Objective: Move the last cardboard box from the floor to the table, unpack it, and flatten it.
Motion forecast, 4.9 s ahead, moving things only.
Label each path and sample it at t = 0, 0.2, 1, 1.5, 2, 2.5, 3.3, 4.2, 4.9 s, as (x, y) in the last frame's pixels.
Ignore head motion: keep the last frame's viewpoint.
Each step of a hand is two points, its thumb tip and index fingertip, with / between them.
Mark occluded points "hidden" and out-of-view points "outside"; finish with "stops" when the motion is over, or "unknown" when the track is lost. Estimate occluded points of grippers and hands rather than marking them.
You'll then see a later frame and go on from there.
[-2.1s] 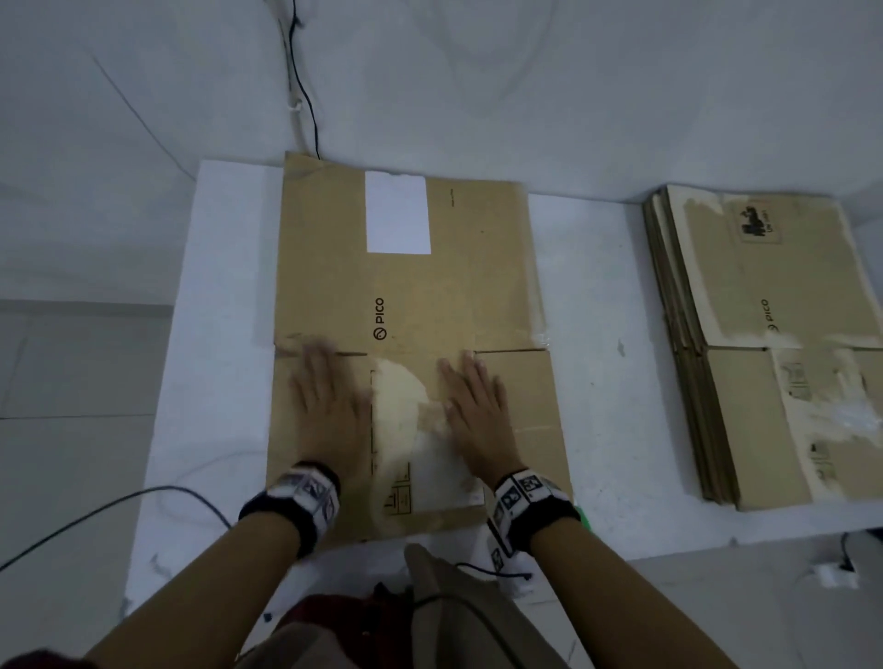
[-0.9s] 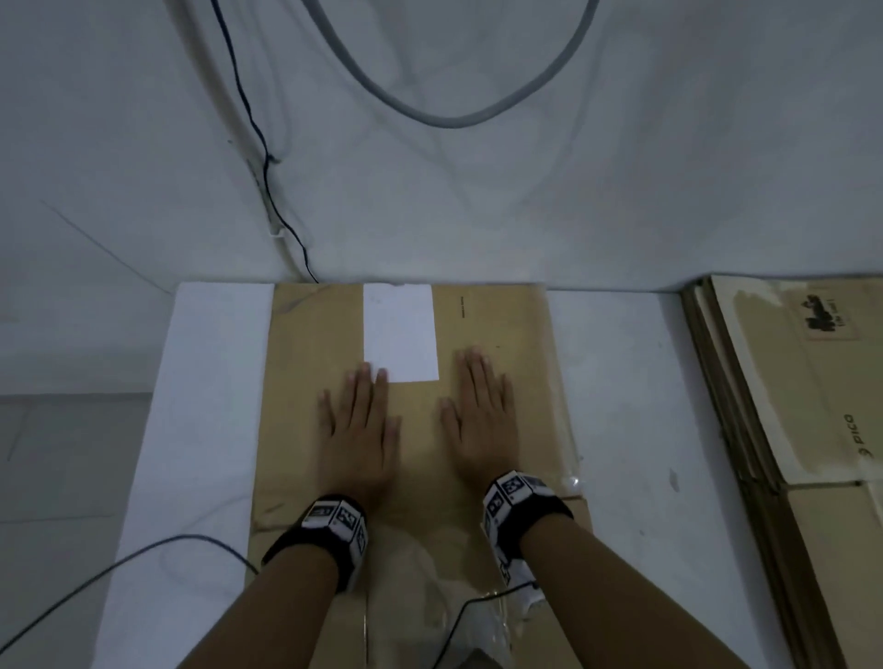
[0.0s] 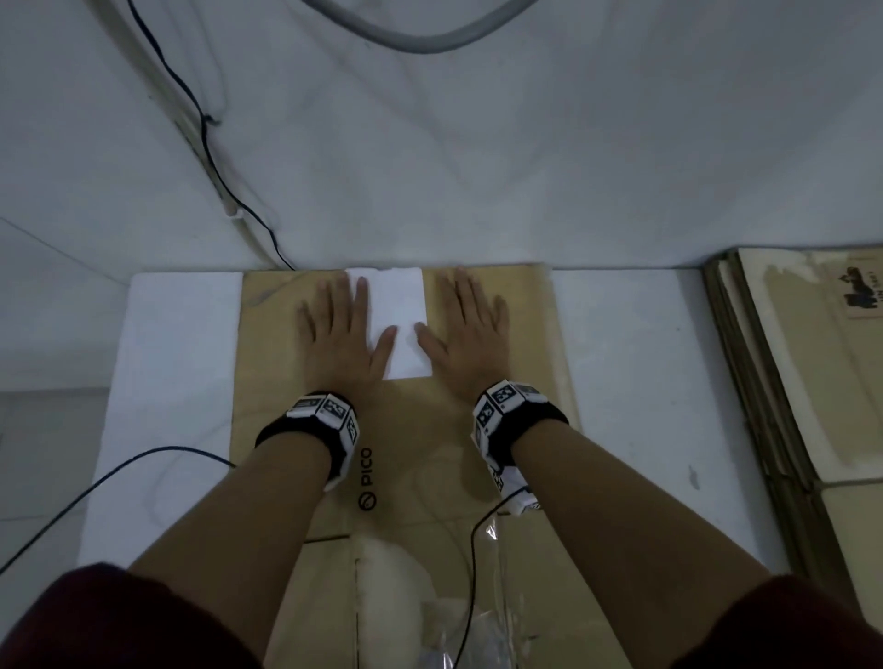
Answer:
flattened cardboard box with white label: (414, 503) (418, 510) (413, 521) (419, 554) (541, 650) outside outside outside outside
left hand: (391, 329)/(358, 285) (388, 331)/(356, 284) (323, 493)/(245, 469) (271, 526)/(272, 492) (312, 607)/(328, 558) outside outside outside/(741, 443) (882, 478)/(726, 467)
right hand: (421, 325)/(449, 279) (435, 326)/(452, 277) (541, 474)/(575, 433) (563, 485)/(571, 466) (820, 563)/(773, 546) outside outside outside outside

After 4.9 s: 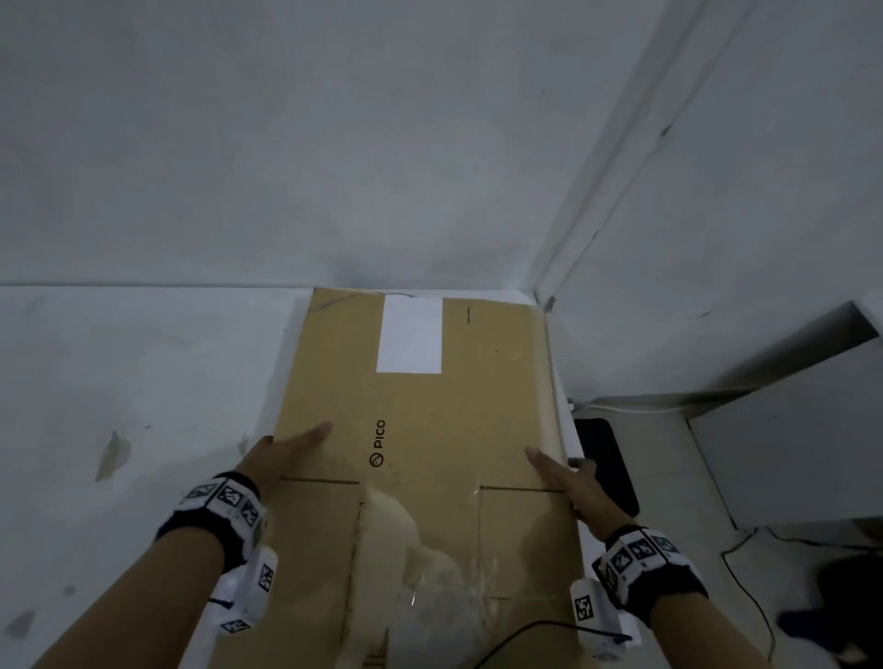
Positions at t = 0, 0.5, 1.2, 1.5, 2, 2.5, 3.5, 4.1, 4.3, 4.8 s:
flattened cardboard box with white label: (421, 483) (416, 494) (406, 472) (379, 285) (348, 333) (339, 310) (354, 301) (359, 306) (359, 307) (360, 374)
stack of flattened cardboard boxes: hidden hidden hidden hidden (359, 32) (355, 3) (376, 37) (372, 31) (368, 21) (367, 119)
left hand: (335, 423)/(286, 438) (332, 411)/(294, 433) (291, 387)/(270, 395) (149, 263)/(160, 227) (149, 362)/(161, 281) (145, 327)/(179, 262) (188, 320)/(197, 265) (187, 321)/(196, 267) (189, 325)/(194, 268) (164, 425)/(161, 324)
right hand: (529, 455)/(557, 459) (521, 406)/(529, 431) (545, 378)/(539, 372) (596, 270)/(580, 237) (544, 318)/(532, 280) (551, 316)/(530, 252) (510, 334)/(524, 268) (506, 326)/(526, 260) (514, 329)/(519, 268) unknown

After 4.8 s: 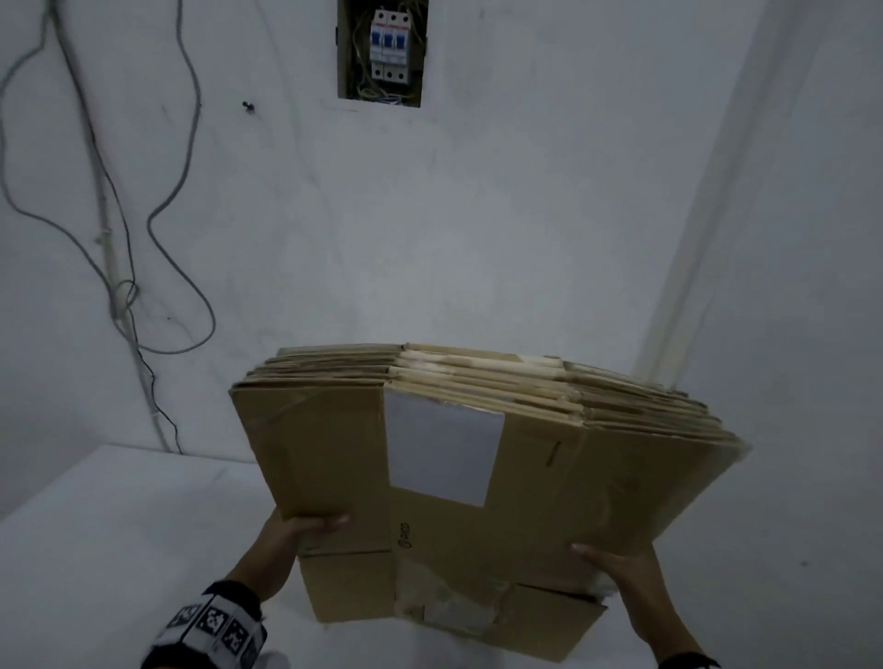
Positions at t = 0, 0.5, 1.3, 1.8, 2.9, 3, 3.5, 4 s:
flattened cardboard box with white label: (455, 524) (360, 556) outside outside outside outside outside outside
left hand: (352, 526)/(346, 477) (219, 512)/(208, 485) outside outside outside outside outside outside

